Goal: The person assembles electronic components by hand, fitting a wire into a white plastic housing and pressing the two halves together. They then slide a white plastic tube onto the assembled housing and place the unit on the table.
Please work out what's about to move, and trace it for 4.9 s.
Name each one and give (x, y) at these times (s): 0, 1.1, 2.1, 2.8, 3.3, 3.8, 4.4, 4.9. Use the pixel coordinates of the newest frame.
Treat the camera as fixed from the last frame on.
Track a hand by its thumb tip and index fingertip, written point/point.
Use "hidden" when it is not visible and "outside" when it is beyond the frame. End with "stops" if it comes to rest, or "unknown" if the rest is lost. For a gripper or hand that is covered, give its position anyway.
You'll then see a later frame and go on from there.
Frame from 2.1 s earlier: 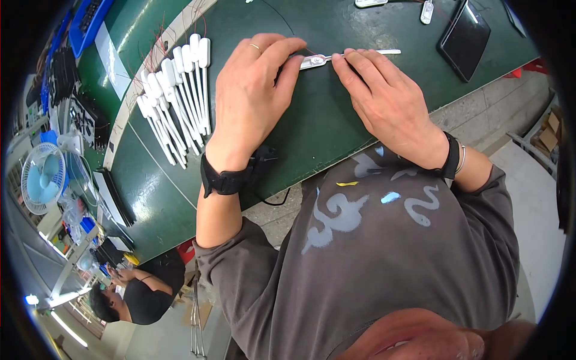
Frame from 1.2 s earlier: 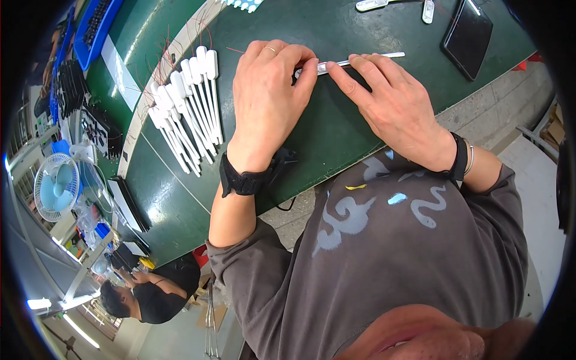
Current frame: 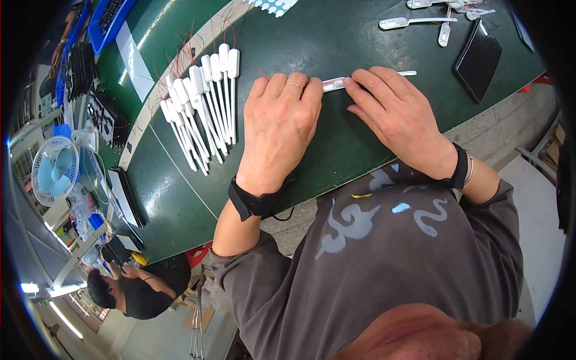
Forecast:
white plastic housing with long stem and wires: (338, 84) (332, 89) (311, 64) (303, 65) (296, 68) (304, 66) (310, 71) (307, 71)
left hand: (311, 95)/(315, 84) (318, 94)/(319, 88) (287, 76)/(285, 70) (274, 78)/(275, 72) (275, 79)/(273, 70) (283, 76)/(280, 69) (296, 81)/(288, 80) (291, 80)/(283, 79)
right hand: (363, 105)/(350, 83) (369, 96)/(341, 81) (334, 61)/(321, 49) (318, 62)/(311, 58) (321, 63)/(303, 62) (322, 61)/(311, 57) (322, 66)/(317, 62) (317, 64)/(312, 64)

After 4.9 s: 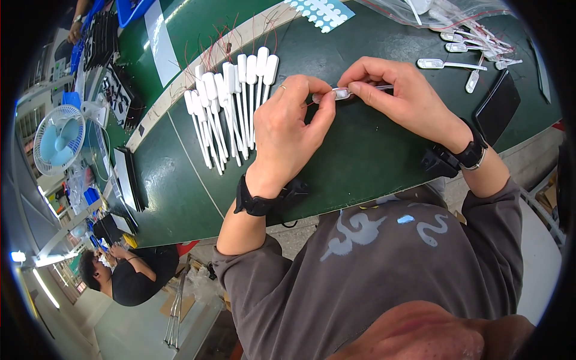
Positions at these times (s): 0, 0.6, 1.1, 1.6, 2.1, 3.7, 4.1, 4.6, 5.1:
white plastic housing with long stem and wires: (345, 93) (345, 96) (344, 92) (361, 58) (318, 74) (350, 90) stops
left hand: (327, 98)/(321, 95) (328, 101)/(325, 95) (313, 96)/(312, 90) (306, 69)/(304, 55) (310, 48)/(328, 58) (351, 90)/(362, 109) (354, 95)/(361, 112) (353, 95)/(355, 117) (354, 96)/(360, 115)
right hand: (355, 89)/(350, 86) (353, 92)/(350, 92) (356, 86)/(348, 84) (365, 48)/(347, 43) (373, 60)/(364, 59) (378, 76)/(375, 71) stops

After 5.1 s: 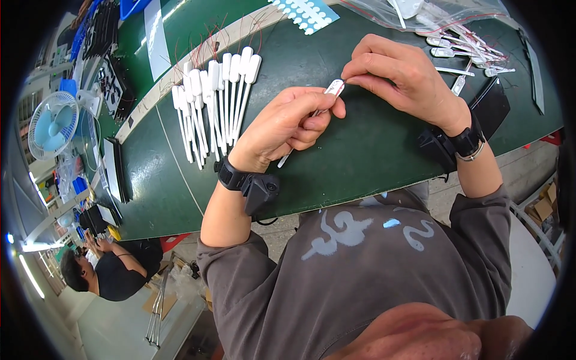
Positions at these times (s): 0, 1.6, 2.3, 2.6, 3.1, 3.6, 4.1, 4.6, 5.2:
left hand: (332, 96)/(338, 115) (337, 100)/(337, 124) (339, 96)/(337, 124) (339, 96)/(334, 125) (339, 94)/(333, 126) (334, 96)/(327, 126) (340, 95)/(331, 123) (339, 100)/(337, 93) (333, 99)/(341, 96)

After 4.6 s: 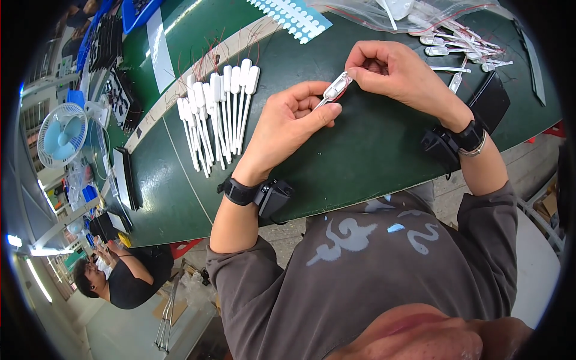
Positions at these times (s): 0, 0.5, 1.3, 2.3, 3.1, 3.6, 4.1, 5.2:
white plastic housing with long stem and wires: (329, 94) (330, 92) (325, 77) (326, 45) (325, 49) (323, 58) (323, 70) (327, 91)
left hand: (336, 105)/(335, 98) (330, 104)/(339, 101) (306, 118)/(296, 71) (271, 76)/(283, 82) (262, 74)/(262, 96) (265, 79)/(256, 103) (289, 78)/(279, 73) (324, 98)/(329, 87)

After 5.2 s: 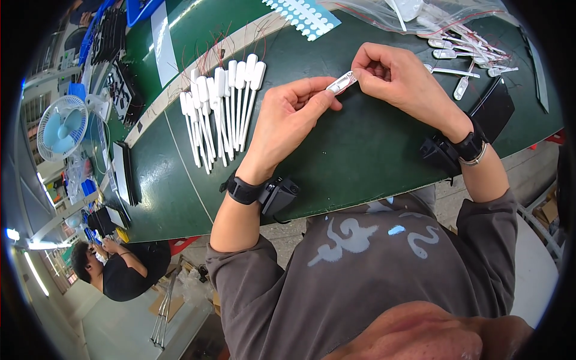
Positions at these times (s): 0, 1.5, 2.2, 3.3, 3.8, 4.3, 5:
left hand: (330, 97)/(336, 86) (338, 103)/(338, 99) (331, 100)/(339, 104) (328, 104)/(336, 107) stops
right hand: (359, 75)/(367, 76) (357, 85)/(362, 84) (360, 69)/(355, 74) (370, 74)/(370, 74) (365, 70)/(374, 70) (364, 81)/(362, 78) (355, 87)/(353, 83)

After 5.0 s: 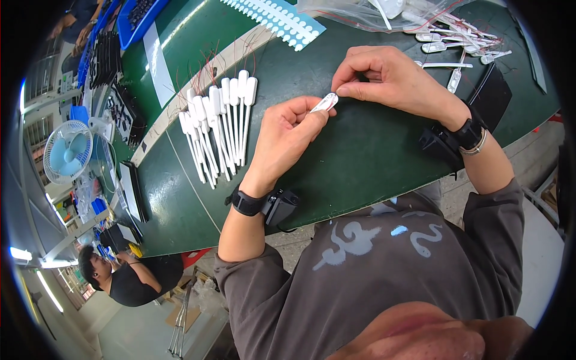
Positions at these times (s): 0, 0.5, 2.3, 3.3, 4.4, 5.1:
white plastic housing with long stem and wires: (322, 106) (322, 105) (325, 104) (315, 114) (319, 112) (312, 120)
left hand: (324, 114)/(332, 116) (323, 114)/(331, 116) (324, 103)/(337, 108) (328, 113)/(323, 115) (322, 115)/(321, 130) (324, 118)/(319, 117)
right hand: (346, 93)/(344, 89) (345, 95)/(345, 93) (343, 97)/(342, 94) (342, 102)/(341, 99) (343, 107)/(338, 106) (336, 113)/(341, 112)

